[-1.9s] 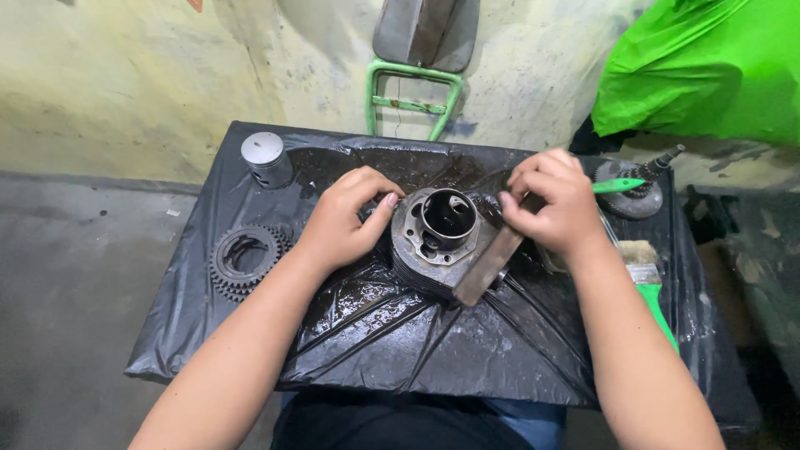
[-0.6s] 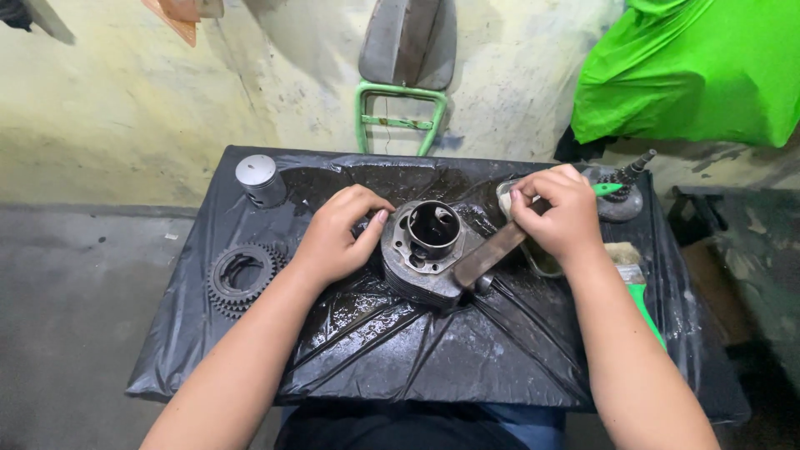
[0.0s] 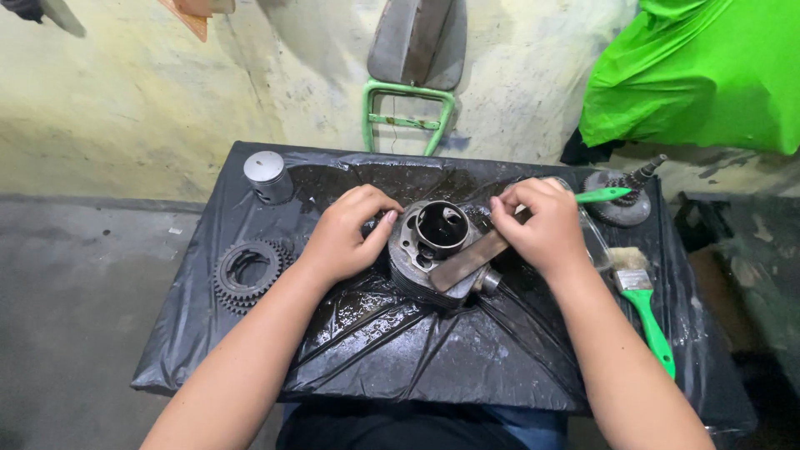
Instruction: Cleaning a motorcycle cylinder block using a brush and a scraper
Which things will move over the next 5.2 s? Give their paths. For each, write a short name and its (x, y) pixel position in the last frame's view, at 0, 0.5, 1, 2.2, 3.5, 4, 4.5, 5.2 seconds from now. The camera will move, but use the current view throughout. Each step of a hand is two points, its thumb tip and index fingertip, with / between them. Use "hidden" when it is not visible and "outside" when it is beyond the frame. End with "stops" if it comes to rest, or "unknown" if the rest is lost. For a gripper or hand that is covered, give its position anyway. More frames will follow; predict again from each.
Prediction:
wooden-handled wire brush: (481, 252) (484, 252) (500, 242) (474, 258) (459, 270) (483, 250) (501, 238) (471, 261)
left hand: (394, 212)/(400, 211) (393, 213)/(399, 212) (392, 211)/(398, 209) (393, 212)/(398, 210) (393, 211)/(399, 212) (392, 212)/(398, 211) (402, 225)/(402, 210) (440, 248)/(449, 198)
right hand: (492, 201)/(509, 219) (497, 202)/(511, 211) (516, 194)/(531, 207) (485, 205)/(498, 213) (473, 214)/(487, 219) (497, 200)/(511, 208) (519, 191)/(532, 209) (485, 208)/(501, 217)

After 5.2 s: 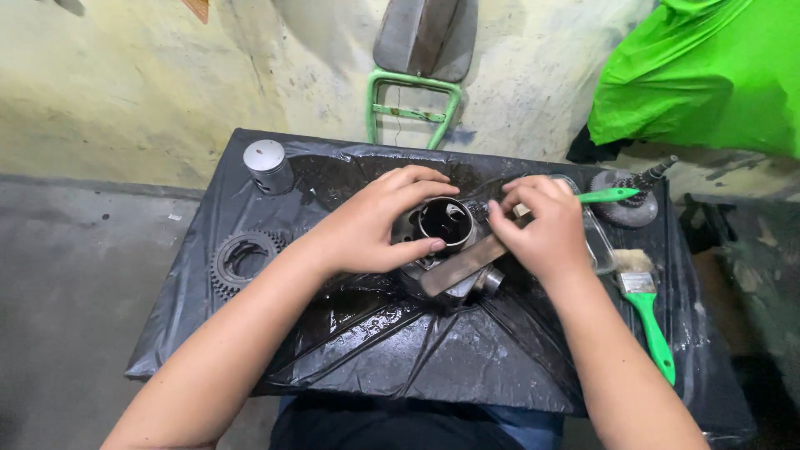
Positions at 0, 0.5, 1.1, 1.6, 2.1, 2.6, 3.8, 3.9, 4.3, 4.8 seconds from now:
wooden-handled wire brush: (474, 257) (469, 262) (471, 263) (474, 260) (478, 264) (478, 258) (481, 263) (509, 244) (481, 269) (477, 268)
left hand: (443, 245)/(455, 194) (435, 253)/(460, 195) (448, 259)/(459, 199) (455, 257)/(450, 196) (472, 246)/(433, 206) (437, 255)/(473, 209) (458, 261)/(454, 200) (465, 260)/(454, 198) (471, 263)/(453, 201) (452, 262)/(456, 203)
right hand: (490, 204)/(506, 214) (484, 208)/(499, 215) (486, 207)/(500, 213) (492, 202)/(509, 220) (495, 204)/(514, 222) (498, 203)/(513, 220) (499, 203)/(516, 221) (525, 192)/(542, 209) (500, 203)/(518, 222) (496, 205)/(515, 224)

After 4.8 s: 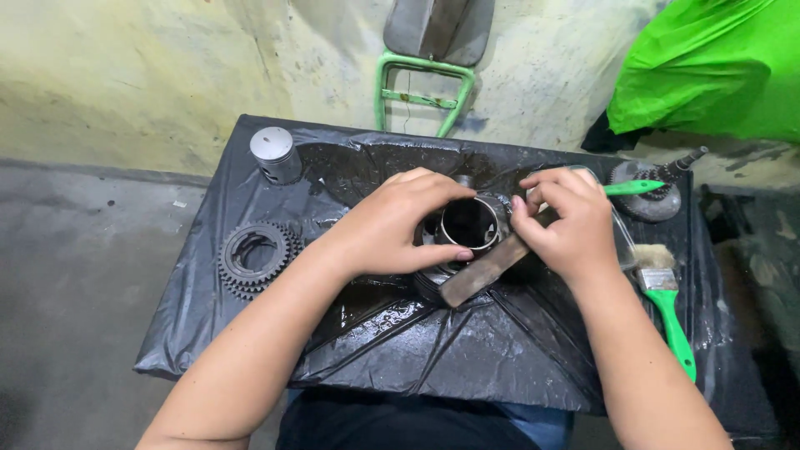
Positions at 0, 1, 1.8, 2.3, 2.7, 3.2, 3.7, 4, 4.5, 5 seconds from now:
wooden-handled wire brush: (492, 264) (497, 258) (528, 238) (525, 238) (494, 261) (496, 258) (509, 248) (532, 235) (526, 238) (515, 242)
left hand: (470, 259)/(474, 196) (465, 255)/(445, 235) (465, 255)/(447, 234) (465, 254)/(448, 236) (465, 254)/(447, 235) (468, 255)/(451, 231) stops
right hand: (515, 198)/(534, 218) (520, 194)/(538, 214) (554, 181)/(571, 201) (550, 178)/(564, 197) (517, 193)/(533, 212) (519, 192)/(536, 209) (535, 187)/(551, 203) (560, 177)/(574, 195) (553, 176)/(570, 194) (537, 181)/(556, 199)

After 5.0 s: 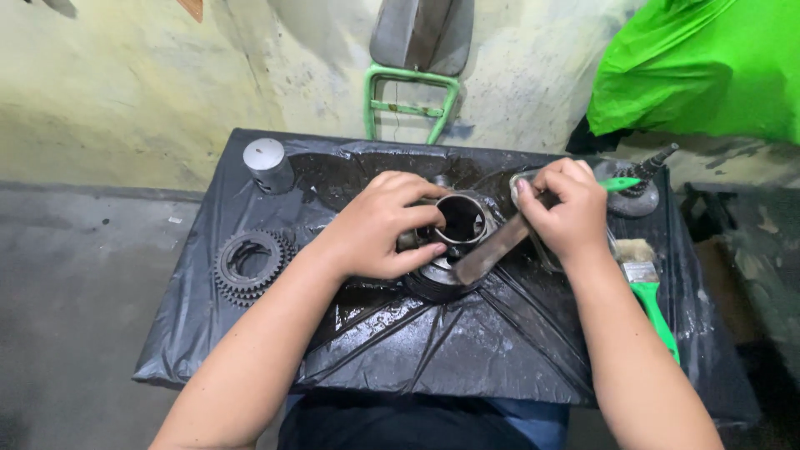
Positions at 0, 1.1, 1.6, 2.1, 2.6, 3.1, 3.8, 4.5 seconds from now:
wooden-handled wire brush: (501, 241) (502, 236) (507, 235) (512, 230) (508, 230) (513, 224) (500, 234) (482, 251)
metal motorcycle cylinder block: (450, 244) (449, 241) (445, 241) (442, 236) stops
left hand: (449, 250)/(440, 228) (449, 249)/(456, 215) (457, 253)/(484, 204) (465, 251)/(477, 198) (470, 247)/(468, 191) (474, 241)/(453, 187) (461, 235)/(451, 182) (465, 230)/(443, 183)
right hand: (520, 183)/(538, 199) (523, 179)/(542, 196) (529, 178)/(546, 195) (535, 177)/(550, 195) (537, 177)/(553, 197) (535, 174)/(551, 193) (533, 180)/(542, 198) (505, 193)/(517, 206)

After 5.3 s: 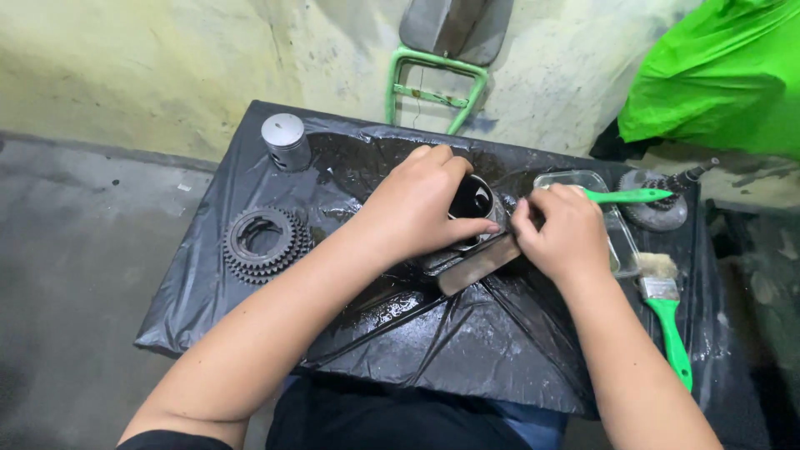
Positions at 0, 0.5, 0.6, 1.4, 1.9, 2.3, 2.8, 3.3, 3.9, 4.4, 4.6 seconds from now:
wooden-handled wire brush: (492, 257) (496, 253) (464, 265) (484, 276) (522, 251) (524, 242) (512, 246) (513, 241) (491, 267) (507, 257) (513, 252)
left hand: (488, 229)/(466, 174) (478, 235)/(463, 172) (474, 233)/(464, 171) (459, 230)/(464, 164) (422, 289)/(407, 269) (412, 283)/(404, 281) (377, 297)/(354, 300) (373, 233)/(386, 226) (401, 278)/(394, 272) (410, 319)/(417, 282) (412, 327)/(417, 295)
right hand: (518, 204)/(534, 216) (530, 203)/(549, 217) (499, 214)/(519, 226) (512, 219)/(538, 230) (563, 192)/(582, 213) (566, 185)/(588, 210) (546, 193)/(567, 210) (549, 186)/(567, 204) (525, 208)/(548, 222) (550, 194)/(571, 213) (557, 194)/(576, 211)

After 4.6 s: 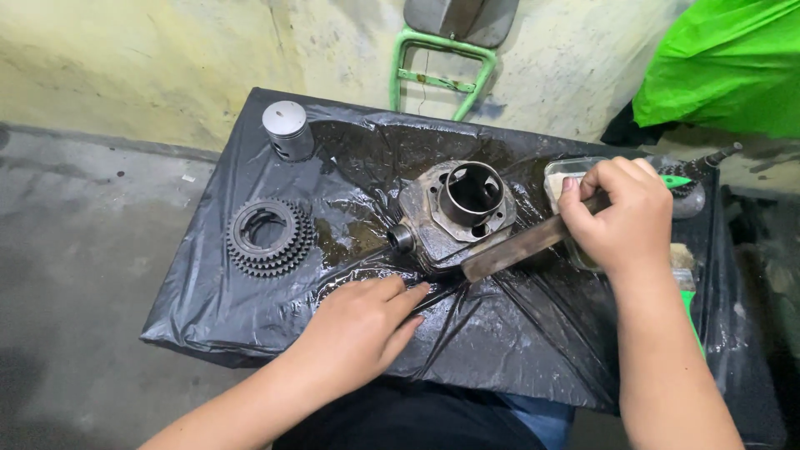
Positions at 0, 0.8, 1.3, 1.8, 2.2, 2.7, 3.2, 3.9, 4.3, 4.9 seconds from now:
wooden-handled wire brush: (524, 244) (521, 244) (523, 243) (522, 241) (499, 245) (485, 253) (497, 246) (539, 234) (526, 225) (509, 221)
left hand: (420, 321)/(425, 288) (421, 318)/(427, 275) (422, 318)/(429, 275) (411, 311)/(408, 295) (397, 297)/(394, 296) (395, 286)/(393, 280) (412, 258)/(417, 249) (483, 226)/(510, 184) (498, 207)/(471, 172) (475, 210)/(478, 159)
right hand: (570, 183)/(591, 201) (570, 182)/(591, 201) (573, 181)/(593, 202) (572, 180)/(592, 200) (536, 186)/(555, 204) (516, 190)/(539, 208) (531, 186)/(553, 207) (564, 195)/(582, 214) (558, 189)/(573, 205) (534, 184)/(554, 206)

